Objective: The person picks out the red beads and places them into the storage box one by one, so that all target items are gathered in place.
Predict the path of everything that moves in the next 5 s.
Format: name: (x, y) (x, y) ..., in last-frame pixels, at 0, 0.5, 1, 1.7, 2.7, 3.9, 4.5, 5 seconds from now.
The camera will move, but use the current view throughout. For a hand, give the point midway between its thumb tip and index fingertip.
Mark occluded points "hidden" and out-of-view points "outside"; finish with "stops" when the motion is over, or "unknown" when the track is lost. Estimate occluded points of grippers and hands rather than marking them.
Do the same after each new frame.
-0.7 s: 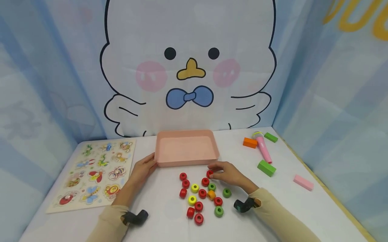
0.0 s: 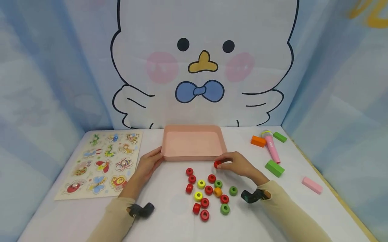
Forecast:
red bead: (216, 164) (211, 144) (206, 136) stops
red bead: (212, 178) (212, 178) (212, 178) (212, 178) (212, 178) (209, 173) (186, 153) (174, 147)
right hand: (217, 163) (211, 143) (206, 136) (205, 134) (213, 162) (208, 172) (187, 152) (175, 147)

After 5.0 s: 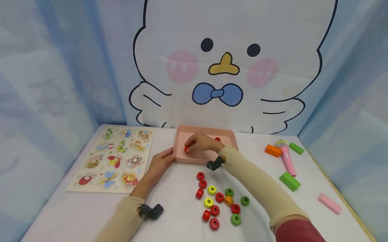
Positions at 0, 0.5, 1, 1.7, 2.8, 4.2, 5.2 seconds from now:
red bead: (199, 194) (199, 194) (199, 194) (199, 194) (199, 193) (195, 140) (193, 137)
right hand: (187, 149) (187, 144) (188, 143) (204, 153) (200, 193) (196, 140) (198, 137)

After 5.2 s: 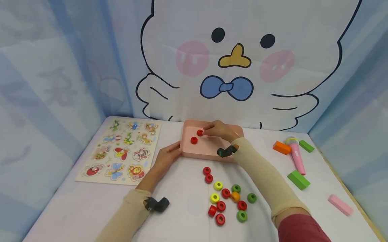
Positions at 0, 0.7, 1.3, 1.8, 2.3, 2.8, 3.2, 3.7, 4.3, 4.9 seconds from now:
red bead: (207, 171) (207, 171) (207, 170) (206, 170) (212, 147) (212, 136) stops
right hand: (205, 132) (214, 150) (209, 169) (208, 169) (213, 146) (213, 136) (214, 137) (222, 137) (230, 180) (224, 192)

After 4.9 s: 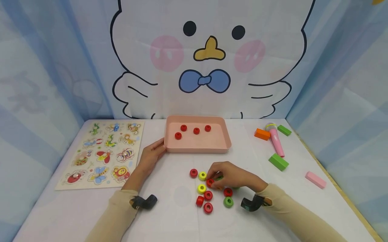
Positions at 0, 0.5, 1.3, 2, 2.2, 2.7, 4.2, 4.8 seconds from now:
red bead: (210, 182) (210, 167) (209, 137) (211, 135) stops
red bead: (228, 192) (228, 192) (228, 192) (228, 192) (228, 192) (228, 192) (228, 192) (219, 156)
right hand: (209, 182) (211, 167) (210, 135) (211, 135) (212, 134) (226, 146) (227, 192) (220, 155)

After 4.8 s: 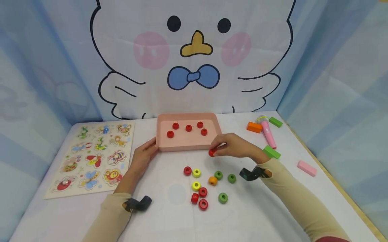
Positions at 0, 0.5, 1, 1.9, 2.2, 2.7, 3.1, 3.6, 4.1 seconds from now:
red bead: (212, 153) (194, 136) stops
red bead: (187, 171) (187, 171) (187, 171) (187, 171) (187, 171) (187, 171) (188, 171) (187, 169) (182, 141)
right hand: (213, 152) (194, 135) (193, 135) (189, 161) (187, 168) (187, 171) (187, 171) (187, 168) (183, 140)

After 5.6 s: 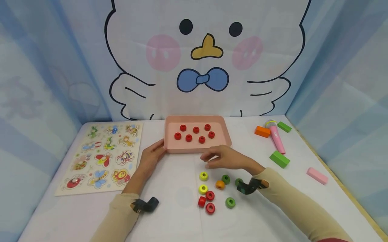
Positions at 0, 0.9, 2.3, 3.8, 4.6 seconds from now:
red bead: (210, 196) (210, 196) (199, 160) (172, 128) (171, 128)
right hand: (204, 161) (210, 197) (200, 159) (173, 128) (188, 133)

